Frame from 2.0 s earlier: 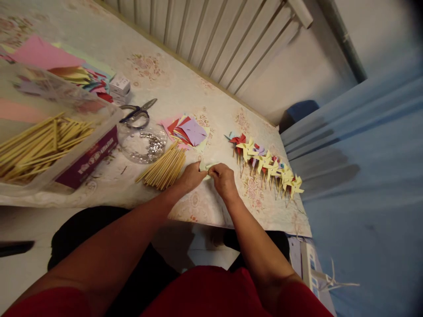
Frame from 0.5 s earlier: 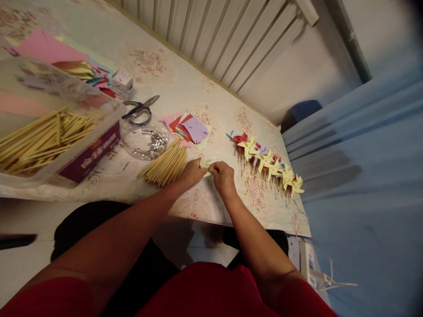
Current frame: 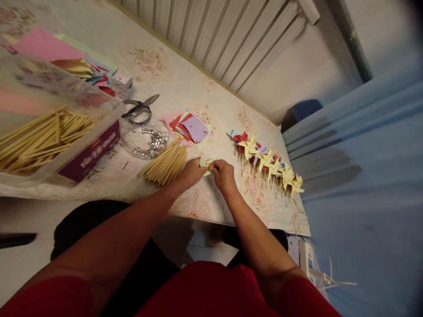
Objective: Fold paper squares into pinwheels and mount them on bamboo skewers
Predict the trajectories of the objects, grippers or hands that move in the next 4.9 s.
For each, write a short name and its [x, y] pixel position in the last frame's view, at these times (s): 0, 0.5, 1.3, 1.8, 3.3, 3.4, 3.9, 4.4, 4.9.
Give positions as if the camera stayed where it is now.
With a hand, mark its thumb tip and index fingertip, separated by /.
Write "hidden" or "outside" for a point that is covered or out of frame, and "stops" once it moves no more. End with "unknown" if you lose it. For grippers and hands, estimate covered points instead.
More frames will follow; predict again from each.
right hand: [212, 168]/[210, 171] [212, 167]/[210, 170] [210, 168]/[208, 171] [210, 167]/[208, 170] [209, 166]/[208, 169] [209, 166]/[208, 169] [209, 166]/[209, 169] [209, 165]/[213, 162] [209, 166]/[211, 168]

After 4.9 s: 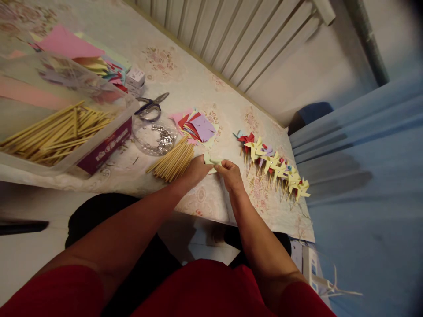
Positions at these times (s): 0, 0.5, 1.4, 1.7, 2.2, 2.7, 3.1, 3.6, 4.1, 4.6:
pale green paper pinwheel: [212, 163] [212, 164] [214, 165] [215, 166] [216, 168] [215, 170] [225, 175] [243, 190] stops
left hand: [213, 166]/[214, 160] [214, 167]/[215, 160] [214, 169]/[216, 164] [215, 171]/[218, 165] [219, 170]/[216, 166] [217, 172]/[216, 171] [213, 179]/[211, 178] [198, 184]/[203, 176] [201, 180]/[198, 173] [202, 180]/[197, 175]
right hand: [216, 165]/[217, 167] [216, 166]/[218, 170] [216, 168]/[220, 172] [217, 168]/[219, 172] [217, 171]/[219, 172] [217, 173]/[220, 175] [229, 175]/[231, 177] [247, 191]/[248, 194] [250, 191]/[249, 193] [250, 190]/[247, 190]

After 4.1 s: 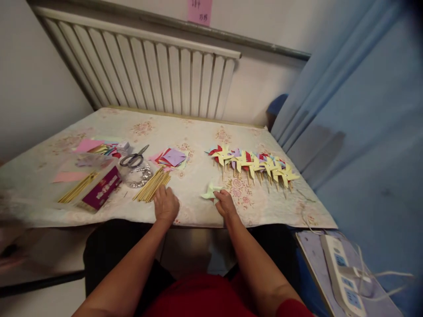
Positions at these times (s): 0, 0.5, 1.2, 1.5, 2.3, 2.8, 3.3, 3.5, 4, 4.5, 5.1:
bamboo skewer: hidden hidden hidden hidden hidden [172, 194] [175, 197] [177, 202] [178, 202] [179, 205] [179, 206]
left hand: [173, 196]/[172, 192] [174, 195]/[172, 193] [174, 197]/[173, 195] [174, 198]/[173, 195] [174, 196]/[172, 192] [172, 199]/[174, 197] [175, 201]/[177, 198] [180, 198]/[179, 194] [181, 196]/[181, 198] [184, 200]/[185, 199] [182, 199]/[185, 203]

